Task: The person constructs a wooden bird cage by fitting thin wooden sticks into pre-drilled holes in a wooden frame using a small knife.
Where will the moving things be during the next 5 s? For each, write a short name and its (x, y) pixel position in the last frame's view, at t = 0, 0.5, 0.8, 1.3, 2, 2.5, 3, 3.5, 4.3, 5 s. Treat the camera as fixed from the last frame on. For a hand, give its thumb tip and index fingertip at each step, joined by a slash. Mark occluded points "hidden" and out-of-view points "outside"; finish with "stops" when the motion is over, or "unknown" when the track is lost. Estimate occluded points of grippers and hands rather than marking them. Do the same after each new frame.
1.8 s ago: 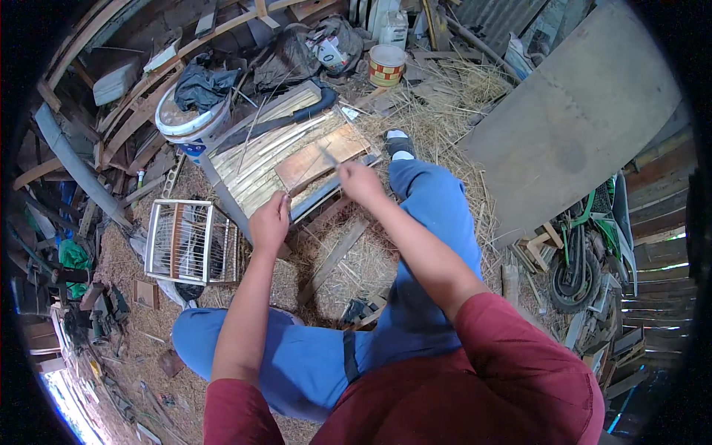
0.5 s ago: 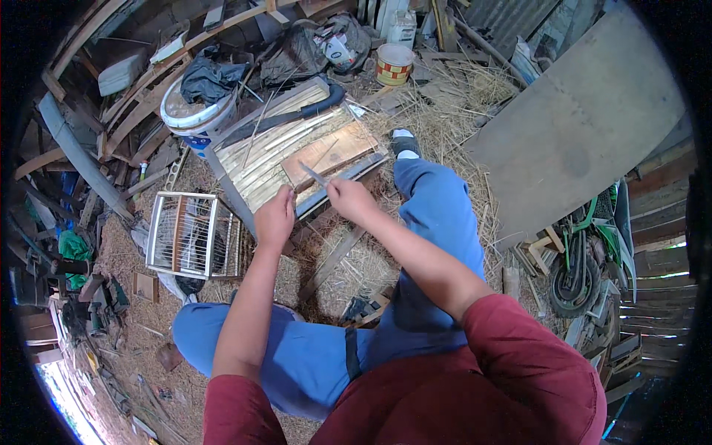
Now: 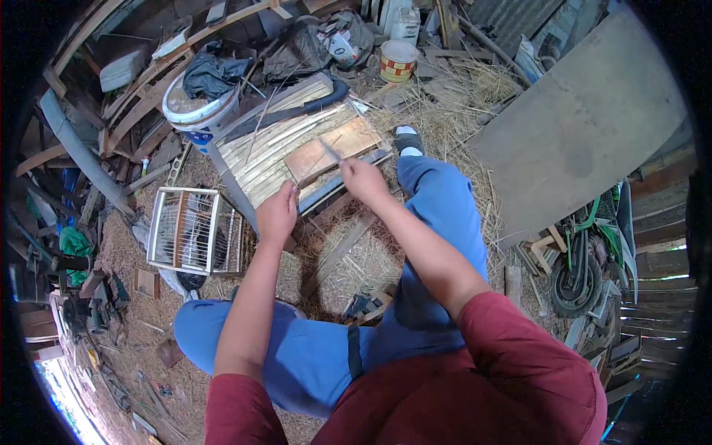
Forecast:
small knife: (336, 156) (327, 165) (332, 158) (329, 164) (314, 179) (345, 147) (349, 144) (348, 143) (321, 171) (341, 150)
right hand: (339, 167)/(341, 173) (334, 170)/(337, 176) (338, 164)/(342, 172) (340, 167)/(343, 174) (328, 181)/(329, 188) (345, 158)/(346, 166) (356, 151)/(358, 157) (353, 151)/(356, 158) (330, 179)/(332, 185) (341, 160)/(343, 169)

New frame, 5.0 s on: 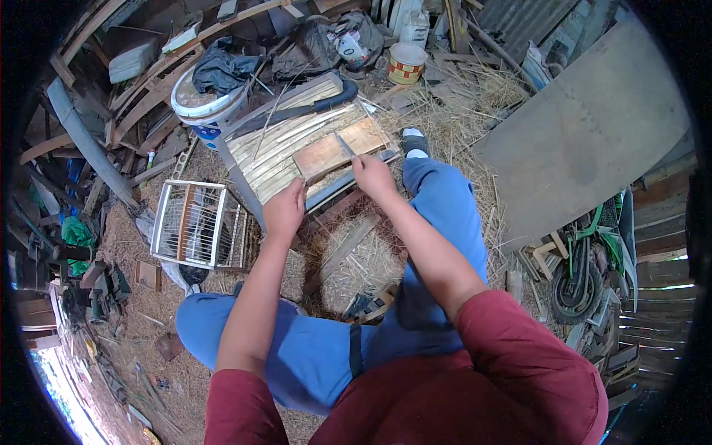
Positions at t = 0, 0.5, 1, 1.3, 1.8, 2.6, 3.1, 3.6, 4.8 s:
small knife: (348, 150) (334, 173) (323, 181) (342, 161) (343, 164) (370, 152) (364, 149) (360, 147) (329, 173)
right hand: (348, 161)/(350, 169) (345, 173)/(345, 180) (337, 186)/(344, 189) (344, 173)/(350, 176) (353, 173)/(360, 176) (371, 164)/(375, 165) (370, 154)/(368, 168) (364, 154)/(366, 162) (340, 176)/(341, 185)

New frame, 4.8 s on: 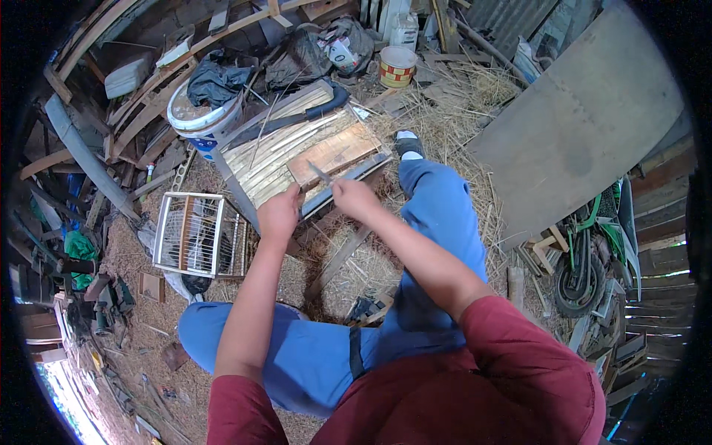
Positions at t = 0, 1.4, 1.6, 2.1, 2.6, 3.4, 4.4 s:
small knife: (325, 177) (319, 179) (325, 170) (357, 130) (386, 104) (386, 101) (315, 185)
thin wooden stick: (319, 176) (317, 176) (319, 175) (314, 173) (327, 148) (330, 145) (315, 180)
left hand: (295, 196)/(295, 194) (297, 193)/(295, 194) (297, 193)/(294, 194) (291, 192)/(288, 191) (295, 178)/(293, 174) (296, 171)/(292, 169) (297, 200)/(296, 204)
right hand: (336, 180)/(337, 188) (323, 188)/(325, 195) (327, 183)/(329, 191) (346, 142)/(345, 155) (369, 121)/(370, 124) (370, 119)/(371, 120) (327, 187)/(336, 189)

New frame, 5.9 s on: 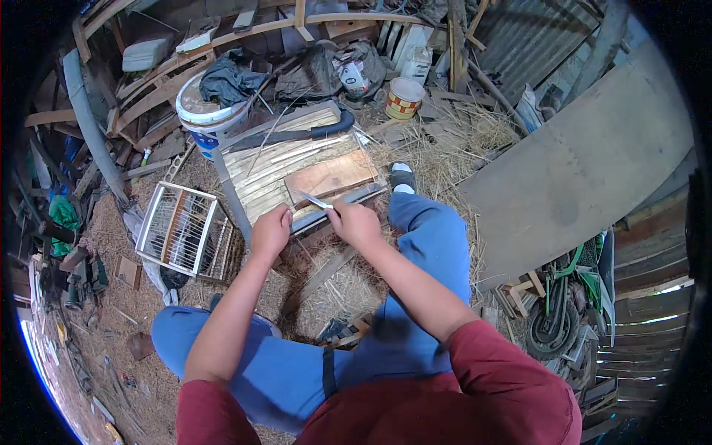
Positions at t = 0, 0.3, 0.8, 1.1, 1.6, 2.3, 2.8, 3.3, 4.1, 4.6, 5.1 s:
small knife: (320, 204) (340, 185) (324, 202) (335, 191) (362, 169) (330, 180) (345, 166) (367, 169) (319, 194) (325, 191) (322, 204)
thin wooden stick: (313, 199) (312, 197) (312, 198) (316, 199) (321, 189) (298, 204) (319, 202) (318, 188) (313, 200) (311, 200) (307, 203)
left hand: (290, 212)/(287, 214) (290, 211)/(288, 214) (290, 211)/(289, 213) (291, 212)/(290, 213) (294, 203)/(294, 205) (276, 176)/(281, 176) (259, 173)/(245, 149) (286, 212)/(283, 211) stops
right hand: (336, 200)/(344, 204) (343, 198)/(350, 202) (332, 208)/(341, 210) (337, 202)/(347, 207) (362, 177)/(362, 189) (310, 203)/(322, 203) (332, 193)/(345, 191) (354, 174)/(362, 177) (324, 206)/(333, 208) (329, 206)/(336, 207) (334, 209)/(342, 210)

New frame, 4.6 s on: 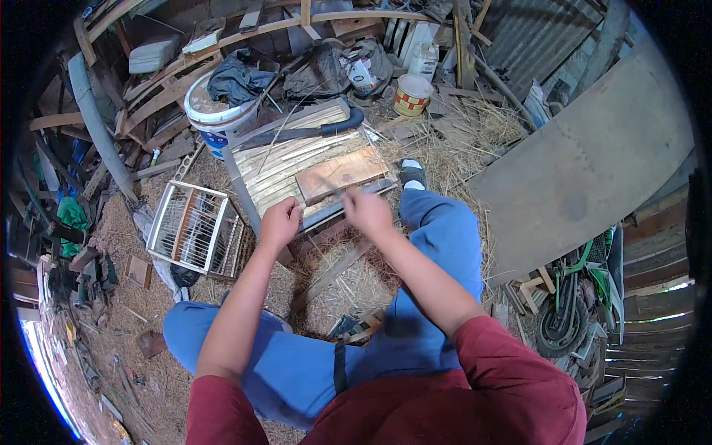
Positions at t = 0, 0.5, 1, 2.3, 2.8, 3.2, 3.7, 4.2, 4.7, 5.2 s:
small knife: (335, 189) (332, 202) (344, 186) (346, 190) (356, 179) (346, 183) (322, 212) (332, 199) (326, 204) (336, 185)
right hand: (339, 204)/(346, 205) (345, 206)/(352, 208) (354, 196)/(362, 200) (355, 197)/(362, 198) (360, 192)/(366, 195) (351, 198)/(358, 201) (337, 211)/(346, 213) (350, 199)/(359, 203) (338, 210)/(345, 211) (341, 200)/(347, 200)

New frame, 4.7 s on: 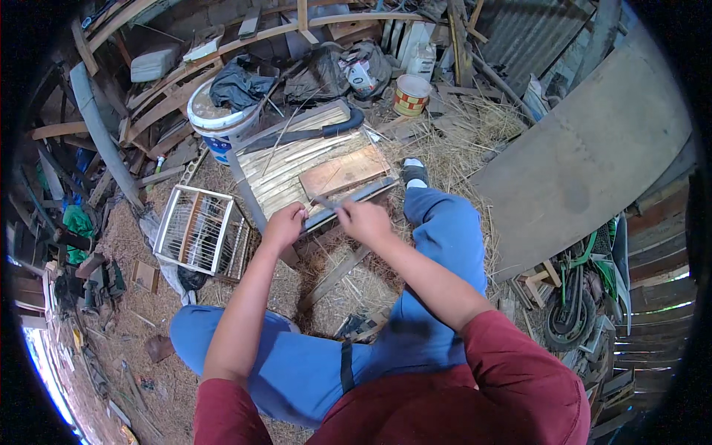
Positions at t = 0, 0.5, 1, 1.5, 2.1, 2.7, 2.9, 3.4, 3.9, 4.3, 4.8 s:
small knife: (329, 204) (338, 185) (328, 200) (324, 207) (341, 188) (344, 186) (350, 179) (368, 169) (346, 179) (345, 179) (325, 200)
right hand: (341, 209)/(348, 210) (344, 199)/(350, 199) (340, 206)/(345, 206) (340, 210)/(348, 211) (347, 204)/(356, 204) (354, 191)/(361, 194) (353, 195)/(361, 198) (372, 179)/(374, 184) (352, 185)/(355, 196) (348, 190)/(350, 194) (336, 203)/(339, 209)

